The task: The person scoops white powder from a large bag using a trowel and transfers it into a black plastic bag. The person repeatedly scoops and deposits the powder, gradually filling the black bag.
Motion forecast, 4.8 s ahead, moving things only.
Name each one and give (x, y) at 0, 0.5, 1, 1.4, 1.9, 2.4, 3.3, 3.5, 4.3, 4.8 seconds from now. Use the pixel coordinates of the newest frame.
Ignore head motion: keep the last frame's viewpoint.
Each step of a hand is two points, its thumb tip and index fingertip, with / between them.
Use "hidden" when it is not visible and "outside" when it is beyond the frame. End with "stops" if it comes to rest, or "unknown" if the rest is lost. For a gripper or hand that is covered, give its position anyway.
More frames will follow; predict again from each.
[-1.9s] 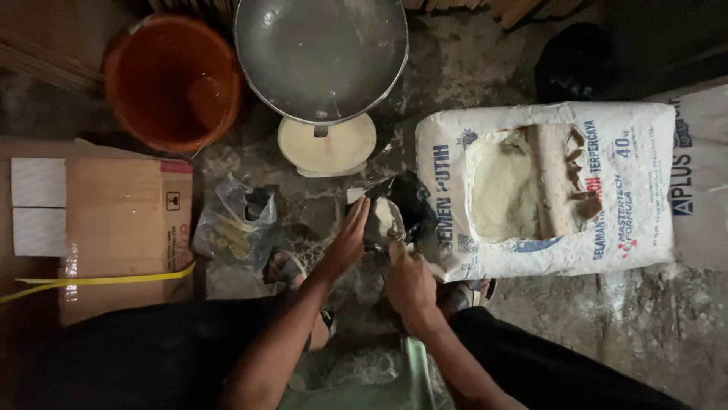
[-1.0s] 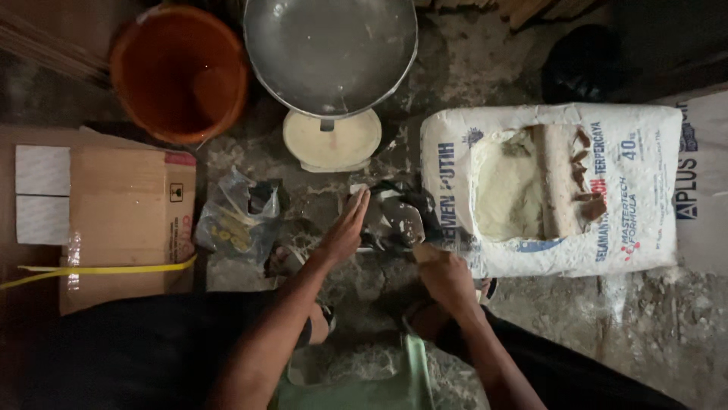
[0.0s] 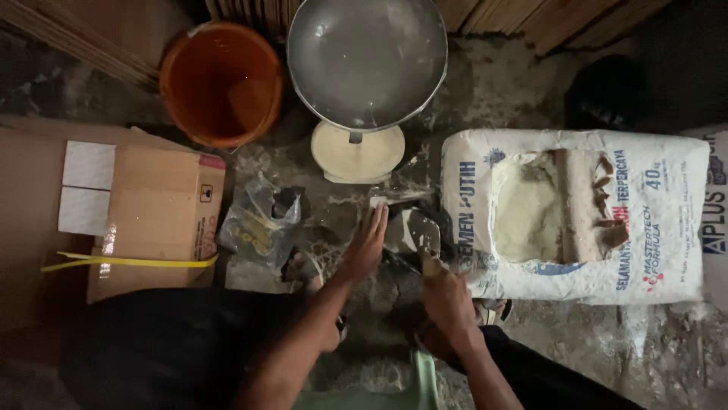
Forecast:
metal trowel with wooden handle: (423, 241) (425, 245) (435, 252) (449, 260) (531, 276) (587, 249) (535, 235) (539, 227) (547, 244) (547, 241)
left hand: (377, 241)/(388, 209) (389, 249)/(396, 225) (378, 253)/(382, 238) (383, 258)/(386, 235) (432, 235)/(439, 205) (512, 229)/(508, 194) (511, 242)/(510, 186) (514, 235)/(510, 183) (519, 213)/(522, 178) (518, 213)/(520, 181)
right hand: (429, 278)/(434, 263) (433, 283)/(438, 278) (433, 289)/(439, 268) (453, 306)/(460, 284) (553, 346)/(538, 336) (568, 313)/(588, 272) (509, 257)/(525, 248) (518, 250)/(530, 240) (534, 280)/(545, 270) (539, 277)/(545, 268)

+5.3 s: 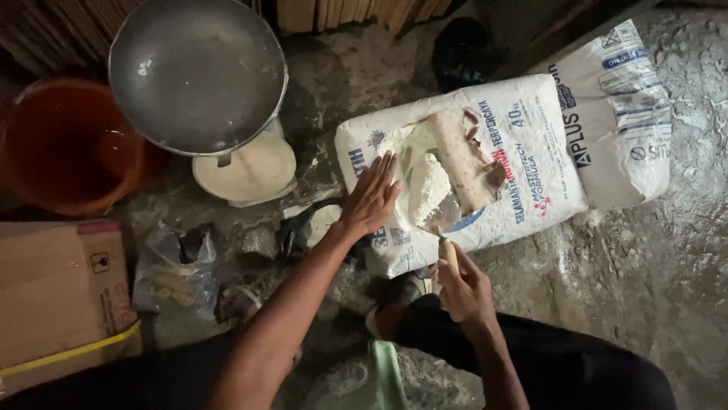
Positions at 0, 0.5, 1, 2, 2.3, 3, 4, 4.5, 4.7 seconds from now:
metal trowel with wooden handle: (437, 214) (392, 258) (337, 269) (323, 246) (329, 256) (340, 262) (449, 192) (448, 201) (442, 202)
left hand: (400, 184)/(397, 156) (337, 191)/(339, 162) (299, 208)/(298, 186) (293, 242)/(297, 209) (297, 251)/(295, 216) (299, 226)/(294, 197) (409, 225)/(396, 187) (399, 219)/(385, 183) (400, 216)/(386, 180)
right hand: (441, 261)/(450, 241) (412, 314)/(408, 291) (358, 313)/(356, 289) (322, 277)/(334, 256) (332, 316)/(342, 264) (350, 326)/(359, 294) (450, 238)/(455, 223) (445, 236)/(446, 238) (438, 235)/(442, 237)

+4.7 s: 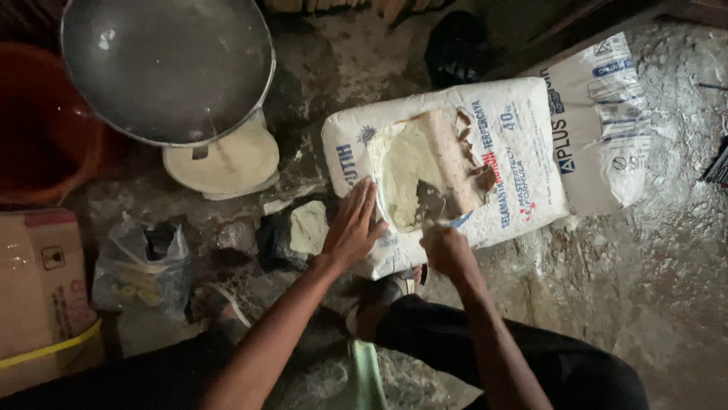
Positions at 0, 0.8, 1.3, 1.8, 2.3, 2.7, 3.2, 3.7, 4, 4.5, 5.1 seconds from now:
metal trowel with wooden handle: (430, 207) (420, 213) (434, 227) (367, 271) (314, 264) (301, 253) (294, 269) (304, 258) (312, 251) (311, 263) (313, 278)
left hand: (389, 222)/(375, 183) (388, 206)/(376, 166) (385, 202)/(376, 164) (296, 240)/(291, 207) (267, 255)/(269, 219) (264, 253)/(270, 217) (265, 250)/(267, 216) (265, 253)/(270, 219) (264, 253)/(270, 219) (266, 255)/(270, 221) (287, 245)/(276, 214)
right hand: (424, 241)/(429, 243) (428, 260)/(428, 243) (447, 294)/(440, 261) (397, 334)/(391, 306) (333, 311)/(325, 290) (304, 301)/(317, 268) (320, 328)/(303, 296) (321, 315)/(319, 278) (325, 311)/(321, 274) (322, 327)/(317, 286) (332, 336)/(334, 303)

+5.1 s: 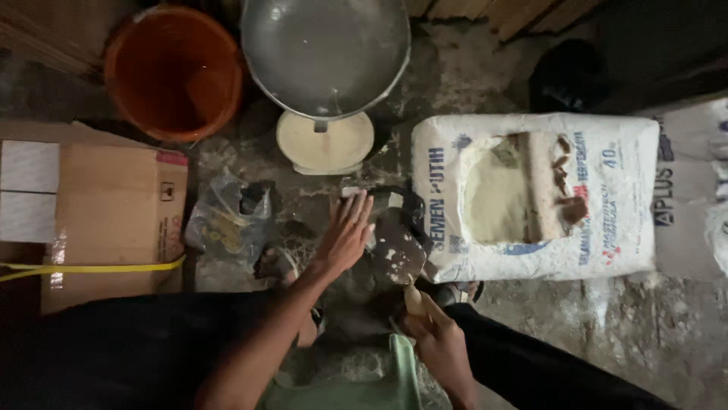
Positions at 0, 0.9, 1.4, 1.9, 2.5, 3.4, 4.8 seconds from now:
metal trowel with wooden handle: (402, 261) (555, 182) (544, 163) (524, 169) (548, 189) (513, 202) (515, 213)
left hand: (374, 227)/(372, 196) (473, 184)/(475, 153) (488, 169)/(487, 136) (497, 184)/(488, 137) (488, 187)/(481, 142) (481, 213)/(484, 169) (474, 192)/(470, 155)
right hand: (413, 319)/(415, 290) (557, 251)/(555, 212) (562, 231)/(552, 194) (536, 229)/(523, 195) (570, 265)/(548, 222) (517, 264)/(510, 229) (525, 259)/(514, 276)

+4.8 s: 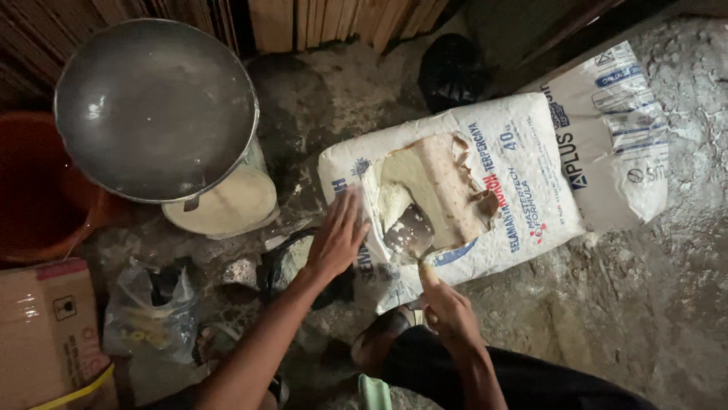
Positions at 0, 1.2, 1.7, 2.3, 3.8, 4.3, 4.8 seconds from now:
metal trowel with wooden handle: (412, 238) (307, 301) (303, 314) (440, 269) (420, 249) (397, 283) (329, 301)
left hand: (370, 226)/(355, 189) (257, 297)/(267, 261) (255, 295)/(258, 259) (367, 237)/(361, 203) (375, 228)/(365, 192) (312, 268)/(302, 241) (276, 309)/(283, 297)
right hand: (432, 283)/(427, 304) (337, 355)/(333, 331) (323, 377)/(326, 347) (451, 310)/(455, 339) (441, 290)/(434, 279) (438, 342)/(421, 316) (365, 343)/(360, 321)

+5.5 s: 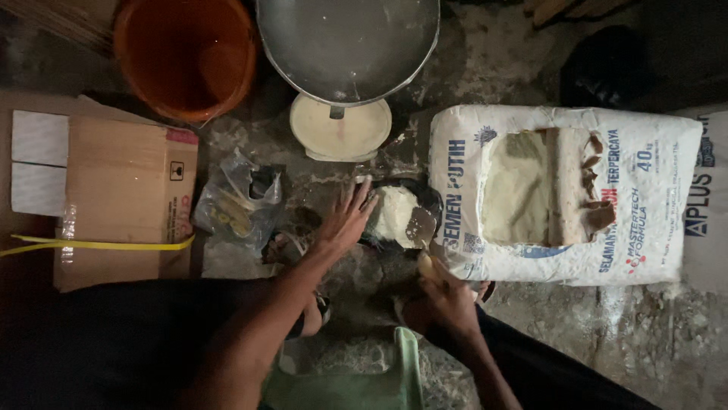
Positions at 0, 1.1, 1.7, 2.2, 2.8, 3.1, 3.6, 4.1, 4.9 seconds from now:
metal trowel with wooden handle: (419, 231) (411, 237) (418, 243) (405, 241) (399, 239) (420, 252) (563, 240) (528, 209) (528, 219)
left hand: (371, 215)/(370, 194) (340, 243)/(356, 220) (364, 226)/(369, 195) (349, 215)/(355, 186) (350, 215)/(357, 186) (376, 222)/(376, 189) (476, 222)/(489, 184) (502, 214)/(502, 174) (492, 215)/(491, 175)
right hand: (419, 283)/(431, 261) (419, 295)/(426, 267) (406, 305)/(415, 265) (404, 295)/(402, 263) (397, 292)/(399, 259) (414, 320)/(433, 292) (546, 314)/(556, 272) (508, 250)/(521, 239) (529, 257)/(528, 252)

